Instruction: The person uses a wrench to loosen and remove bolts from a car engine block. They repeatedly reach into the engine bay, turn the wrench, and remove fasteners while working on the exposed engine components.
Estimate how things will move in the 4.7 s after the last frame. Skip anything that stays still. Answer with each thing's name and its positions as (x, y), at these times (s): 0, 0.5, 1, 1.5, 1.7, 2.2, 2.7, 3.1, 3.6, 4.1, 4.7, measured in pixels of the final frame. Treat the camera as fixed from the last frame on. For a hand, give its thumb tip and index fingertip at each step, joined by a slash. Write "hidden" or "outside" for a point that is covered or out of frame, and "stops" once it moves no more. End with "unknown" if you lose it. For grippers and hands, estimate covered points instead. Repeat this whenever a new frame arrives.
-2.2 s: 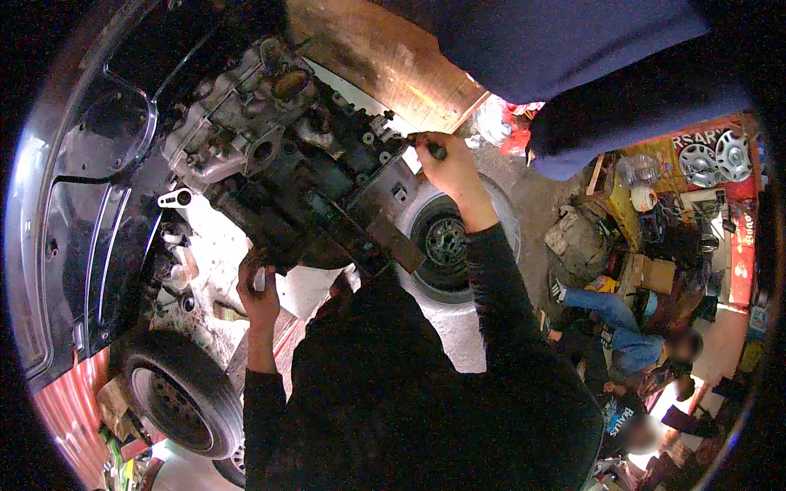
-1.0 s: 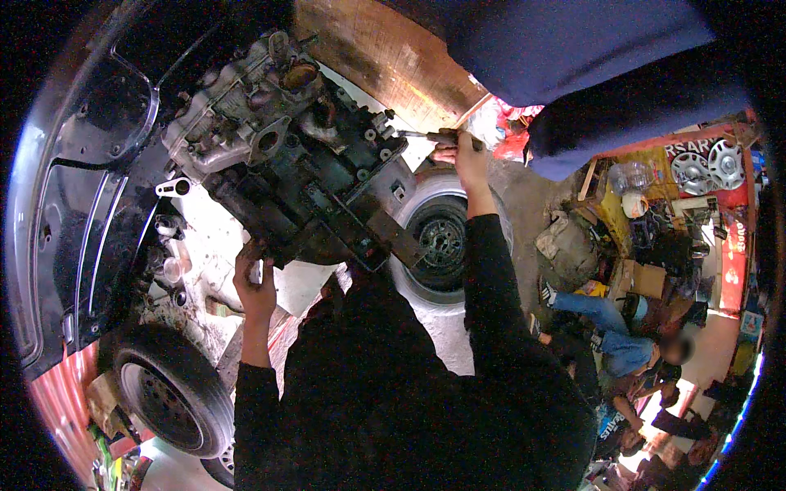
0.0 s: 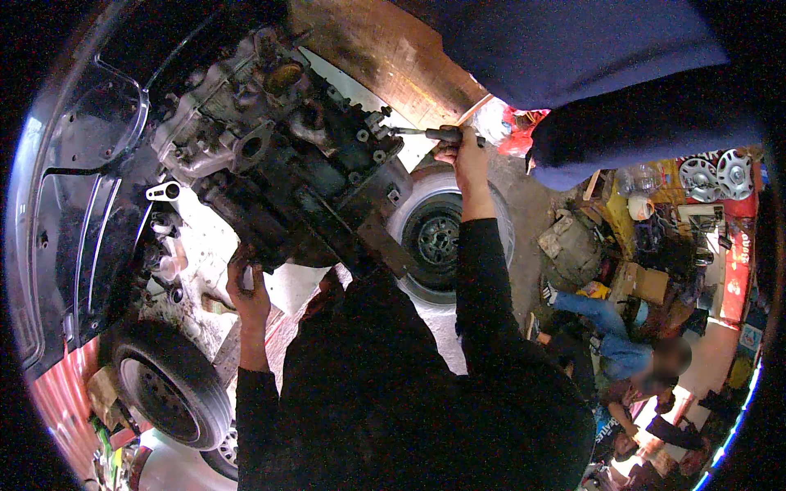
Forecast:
dark-handled metal hand tool: (437, 134) (436, 153) (439, 155) (385, 173) (396, 173) (398, 166) (366, 164) (337, 161) (332, 135) (348, 127) (302, 173)
left hand: (254, 263)/(247, 247) (257, 265)/(249, 249) (261, 262)/(255, 249) (267, 258)/(260, 247) (269, 257)/(261, 246) (271, 256)/(262, 245) (276, 256)/(266, 245) (276, 253)/(265, 243) (275, 250)/(264, 239) (277, 248)/(267, 236) (279, 244)/(269, 232)
right hand: (468, 123)/(451, 128) (450, 138)/(440, 141) (435, 151)/(424, 150) (375, 175)/(371, 163) (378, 179)/(377, 163) (380, 173)/(376, 163) (358, 176)/(352, 156) (328, 167)/(320, 146) (321, 137)/(327, 123) (335, 124)/(344, 121) (290, 174)/(296, 161)

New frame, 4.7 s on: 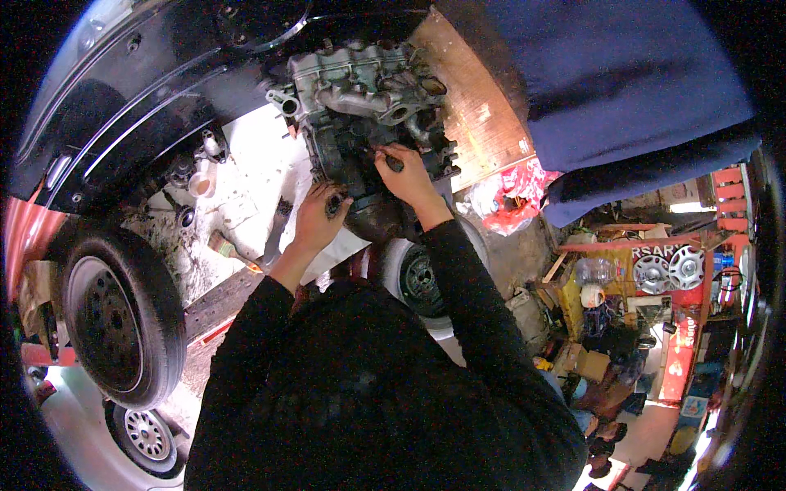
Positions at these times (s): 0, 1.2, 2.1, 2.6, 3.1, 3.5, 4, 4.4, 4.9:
dark-handled metal hand tool: (388, 158) (383, 159) (391, 132) (382, 139) (387, 137) (364, 156) (380, 155) (395, 151) (388, 154)
right hand: (382, 154)/(385, 148) (376, 154)/(380, 145) (375, 129)/(377, 121) (372, 138)/(374, 128) (373, 140)/(372, 130) (368, 148)/(368, 137) (375, 153)/(376, 140) (381, 148)/(380, 144) (379, 150)/(378, 150)

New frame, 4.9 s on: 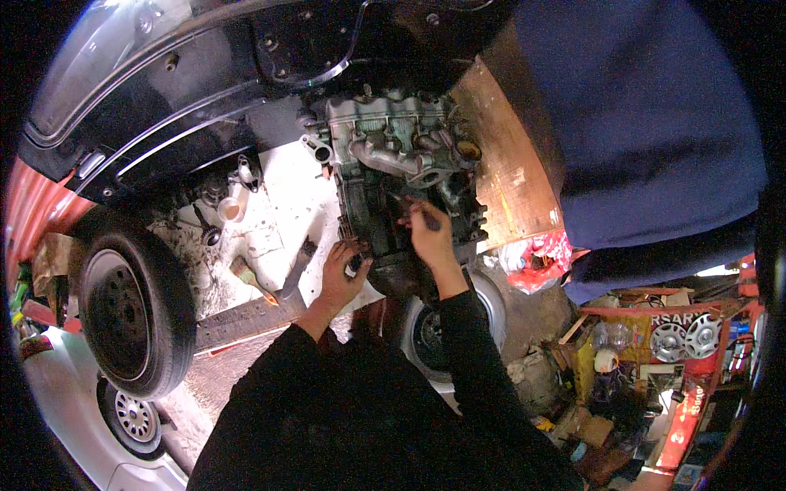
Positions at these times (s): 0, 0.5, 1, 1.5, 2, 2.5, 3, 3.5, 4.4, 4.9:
dark-handled metal hand tool: (419, 212) (405, 212) (409, 198) (407, 197) (397, 191) (393, 190) (396, 192) (403, 190) (406, 187) (406, 205)
right hand: (411, 207)/(410, 206) (400, 205)/(401, 201) (403, 184)/(396, 181) (401, 182)/(393, 176) (394, 179)/(388, 180) (398, 179)/(390, 176) (399, 182)/(393, 175) (399, 182)/(395, 174) (395, 191)/(397, 180) (394, 196)/(398, 186)

